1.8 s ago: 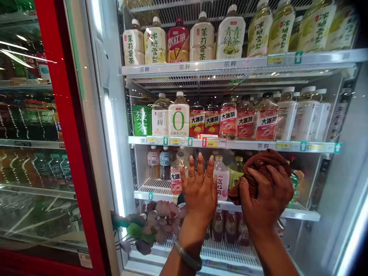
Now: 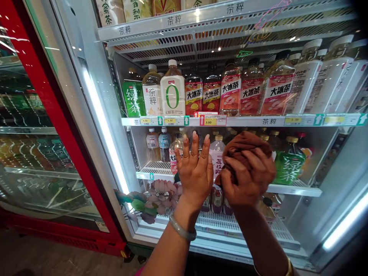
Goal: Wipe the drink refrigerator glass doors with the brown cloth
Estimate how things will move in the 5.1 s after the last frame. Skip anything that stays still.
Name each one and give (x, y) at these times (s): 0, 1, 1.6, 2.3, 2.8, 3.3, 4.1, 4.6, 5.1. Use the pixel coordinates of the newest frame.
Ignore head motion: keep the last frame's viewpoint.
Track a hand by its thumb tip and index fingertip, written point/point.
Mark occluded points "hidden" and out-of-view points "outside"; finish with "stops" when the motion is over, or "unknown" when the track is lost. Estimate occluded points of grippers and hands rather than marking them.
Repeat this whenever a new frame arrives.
brown cloth: (245, 150) (276, 148) (245, 151) (257, 147) (246, 152) (236, 157) (282, 150) (299, 151) (280, 153)
right hand: (227, 167)/(228, 160) (252, 160)/(260, 152) (234, 170)/(229, 164) (247, 168)/(239, 160) unknown

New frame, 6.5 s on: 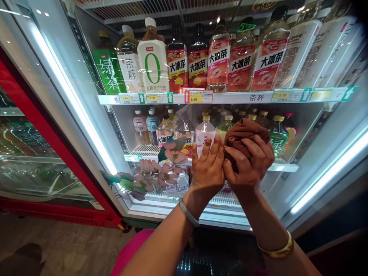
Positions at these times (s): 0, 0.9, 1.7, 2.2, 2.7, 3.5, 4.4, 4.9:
brown cloth: (246, 137) (258, 147) (289, 143) (288, 145) (275, 146) (282, 148) (317, 149) (323, 148)
left hand: (222, 159)/(224, 138) (224, 160)/(225, 139) (233, 162)/(238, 139) (238, 162)/(245, 141) (238, 163)/(247, 142) (239, 163)/(247, 142) (255, 163)/(260, 139) (261, 170)/(269, 148)
right hand: (231, 156)/(231, 148) (240, 164)/(242, 157) (263, 161)/(269, 152) (266, 163)/(269, 155) (258, 164)/(261, 157) (258, 165)/(261, 157) (288, 162)/(299, 151) (291, 161)/(301, 150)

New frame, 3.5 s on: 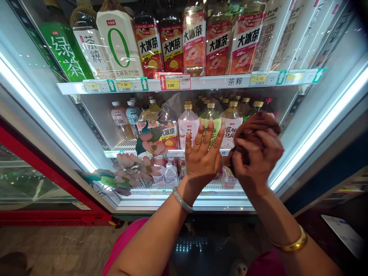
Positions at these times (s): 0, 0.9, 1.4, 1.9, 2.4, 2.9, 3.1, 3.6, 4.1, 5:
brown cloth: (255, 132) (286, 130) (291, 129) (303, 128) (305, 133) (308, 137) (269, 135) (253, 131) (226, 132) (212, 121)
left hand: (217, 149)/(223, 128) (232, 148)/(234, 123) (238, 154)/(244, 133) (239, 153)/(245, 130) (240, 153)/(246, 130) (240, 154)/(245, 131) (240, 155)/(245, 133) (229, 153)/(232, 130) (206, 149)/(207, 125) (173, 149)/(167, 124)
right hand: (235, 150)/(237, 142) (262, 145)/(270, 133) (265, 144)/(273, 132) (274, 142)/(295, 126) (280, 143)/(301, 128) (287, 144)/(311, 130) (255, 151)/(262, 139) (239, 150)/(243, 139) (215, 151)/(216, 140) (199, 142)/(202, 127)

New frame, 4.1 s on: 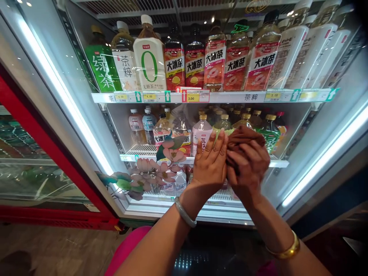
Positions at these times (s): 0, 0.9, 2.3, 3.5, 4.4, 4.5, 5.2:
brown cloth: (245, 143) (234, 133) (196, 131) (189, 138) (231, 130) (224, 133) (207, 139)
left hand: (224, 159)/(227, 136) (193, 157)/(191, 134) (161, 152)/(155, 132) (166, 153)/(158, 133) (185, 153)/(180, 133) (186, 154)/(183, 134) (189, 154)/(184, 135)
right hand: (233, 161)/(236, 150) (218, 152)/(224, 138) (183, 153)/(181, 141) (178, 157)/(176, 149) (214, 150)/(218, 138) (207, 154)/(209, 145) (200, 158)/(198, 149)

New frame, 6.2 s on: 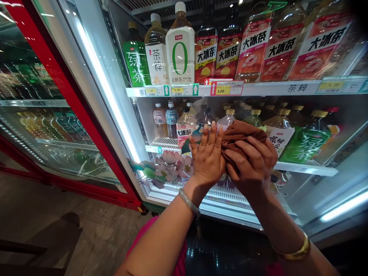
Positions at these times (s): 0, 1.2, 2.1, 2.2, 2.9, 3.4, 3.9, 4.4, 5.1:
brown cloth: (243, 137) (295, 130) (288, 133) (307, 131) (288, 141) (289, 141) (290, 140) (295, 138) (333, 140)
left hand: (220, 150)/(221, 128) (230, 151)/(233, 129) (233, 150)/(237, 126) (237, 151)/(242, 128) (250, 151)/(258, 128) (260, 159)/(267, 136) (260, 159)/(265, 136) (260, 159)/(267, 136) (260, 159)/(271, 137)
right hand: (230, 157)/(230, 150) (263, 149)/(273, 138) (262, 154)/(268, 145) (274, 152)/(284, 141) (268, 162)/(272, 154) (269, 162)/(273, 155) (273, 162)/(275, 153) (279, 160)/(281, 151) (303, 159)/(314, 147)

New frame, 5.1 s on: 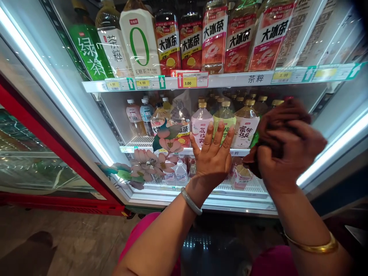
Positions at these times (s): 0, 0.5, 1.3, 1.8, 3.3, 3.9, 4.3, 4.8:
brown cloth: (279, 126) (277, 126) (247, 129) (264, 131) (293, 132) (276, 138) (300, 137) (290, 139)
left hand: (226, 149)/(232, 128) (227, 149)/(231, 127) (226, 151)/(227, 128) (227, 149)/(230, 127) (235, 154)/(243, 132) (236, 153)/(243, 131) (238, 152)/(245, 130) (239, 153)/(247, 130)
right hand: (260, 146)/(265, 134) (259, 145)/(262, 135) (237, 150)/(236, 142) (250, 149)/(252, 138) (274, 147)/(286, 130) (264, 150)/(279, 133) (286, 145)/(312, 123) (280, 149)/(301, 125)

